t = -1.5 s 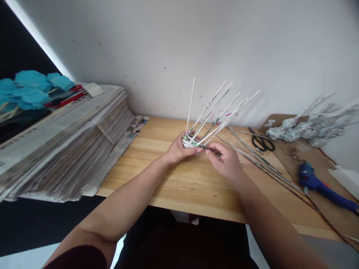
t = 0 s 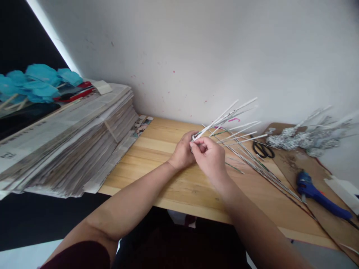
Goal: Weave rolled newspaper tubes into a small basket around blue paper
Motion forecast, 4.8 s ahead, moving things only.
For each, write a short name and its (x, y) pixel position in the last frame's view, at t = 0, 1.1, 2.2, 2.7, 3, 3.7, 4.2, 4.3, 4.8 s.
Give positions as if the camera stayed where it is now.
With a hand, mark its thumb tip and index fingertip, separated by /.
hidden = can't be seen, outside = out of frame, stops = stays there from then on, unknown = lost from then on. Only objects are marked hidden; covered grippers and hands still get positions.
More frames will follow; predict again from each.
left hand: (202, 151)/(199, 134) (207, 151)/(198, 136) (206, 151)/(201, 138) (202, 141)/(199, 136) stops
right hand: (192, 144)/(194, 147) (208, 149)/(203, 147) (209, 150)/(207, 154) (215, 149)/(212, 148) (211, 150)/(210, 149) (209, 150)/(208, 149) (210, 149)/(205, 146) stops

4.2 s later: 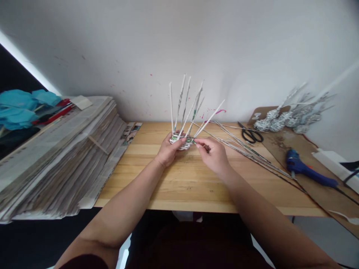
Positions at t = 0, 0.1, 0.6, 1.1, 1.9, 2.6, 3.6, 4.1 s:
left hand: (188, 138)/(182, 132) (189, 139)/(183, 132) (188, 139)/(182, 133) (192, 143)/(186, 136) (186, 137)/(187, 138) (182, 134)/(186, 136) (168, 127)/(186, 133) (177, 129)/(186, 135)
right hand: (198, 144)/(193, 142) (198, 145)/(192, 141) (198, 144)/(193, 142) (195, 144)/(195, 145) (191, 149)/(194, 149) (197, 142)/(196, 146) (195, 148)/(195, 154) (195, 149)/(195, 154)

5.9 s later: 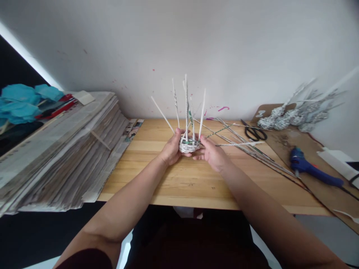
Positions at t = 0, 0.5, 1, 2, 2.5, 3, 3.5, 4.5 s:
small woven newspaper basket with spokes: (190, 145) (189, 147) (186, 144) (187, 145) (196, 138) (194, 138) (194, 136) (192, 138)
left hand: (180, 127)/(191, 132) (174, 127)/(197, 136) (172, 127)/(195, 139) (176, 128)/(189, 134) (191, 134)/(192, 127) (199, 145)/(194, 126) (188, 132)/(195, 133) (186, 131)/(195, 135)
right hand: (199, 134)/(192, 137) (196, 137)/(187, 140) (196, 138)/(187, 151) (189, 141)/(181, 144) (201, 133)/(194, 137) (197, 138)/(192, 138) (199, 137)/(194, 136) (197, 138)/(192, 134)

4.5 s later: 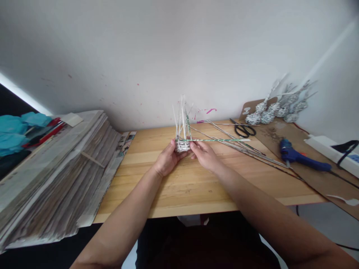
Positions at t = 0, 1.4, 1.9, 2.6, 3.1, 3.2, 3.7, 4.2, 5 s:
small woven newspaper basket with spokes: (183, 144) (184, 147) (184, 147) (184, 148) (183, 148) (183, 148) (183, 155) (183, 153) (180, 147)
left hand: (176, 139)/(186, 140) (183, 150)/(181, 138) (185, 151)/(182, 136) (185, 150)/(183, 134) (184, 151)/(184, 136) (182, 151)/(183, 136) (180, 153)/(185, 143) (182, 154)/(185, 142) (185, 148)/(178, 138)
right hand: (188, 143)/(184, 140) (187, 150)/(187, 137) (186, 151)/(183, 139) (190, 144)/(185, 141) (190, 143)/(188, 140) (190, 144)/(189, 139) (189, 151)/(191, 153) (188, 149)/(195, 153) (186, 151)/(190, 140)

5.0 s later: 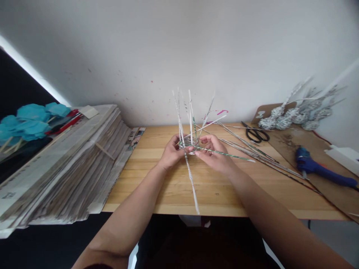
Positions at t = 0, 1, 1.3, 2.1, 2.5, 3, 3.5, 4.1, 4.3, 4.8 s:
small woven newspaper basket with spokes: (189, 146) (193, 150) (194, 151) (199, 153) (198, 157) (193, 151) stops
left hand: (194, 148)/(187, 138) (198, 158)/(192, 143) (202, 163)/(194, 145) (200, 158)/(203, 143) (200, 151)/(199, 147) (189, 142)/(187, 143) (186, 143)/(184, 142) (187, 142)/(185, 140) (187, 141)/(185, 140) (191, 143)/(186, 142)
right hand: (195, 151)/(200, 140) (195, 152)/(197, 148) (196, 151)/(194, 146) (199, 144)/(199, 147) (195, 147)/(199, 151) (197, 148)/(199, 138) (199, 146)/(200, 139) (197, 148)/(194, 147) (200, 144)/(198, 145) (199, 146)/(198, 146)

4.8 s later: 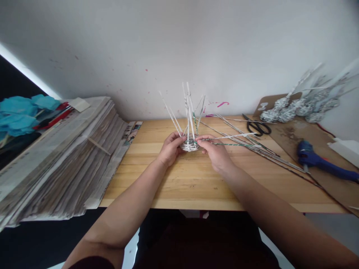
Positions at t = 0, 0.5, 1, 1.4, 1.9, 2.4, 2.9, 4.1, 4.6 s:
left hand: (189, 137)/(184, 136) (185, 135)/(175, 123) (191, 140)/(188, 133) (191, 139)/(185, 142) (192, 143)/(189, 144) (193, 139)/(188, 145) (193, 140)/(189, 146) (195, 145)/(193, 147) (193, 145)/(192, 149)
right hand: (197, 140)/(197, 140) (199, 135)/(201, 136) (197, 136)/(199, 138) (195, 137)/(196, 142) (194, 147)/(195, 141) (197, 139)/(197, 143) (198, 144)/(196, 144) (200, 144)/(197, 145) (200, 148)/(195, 147)

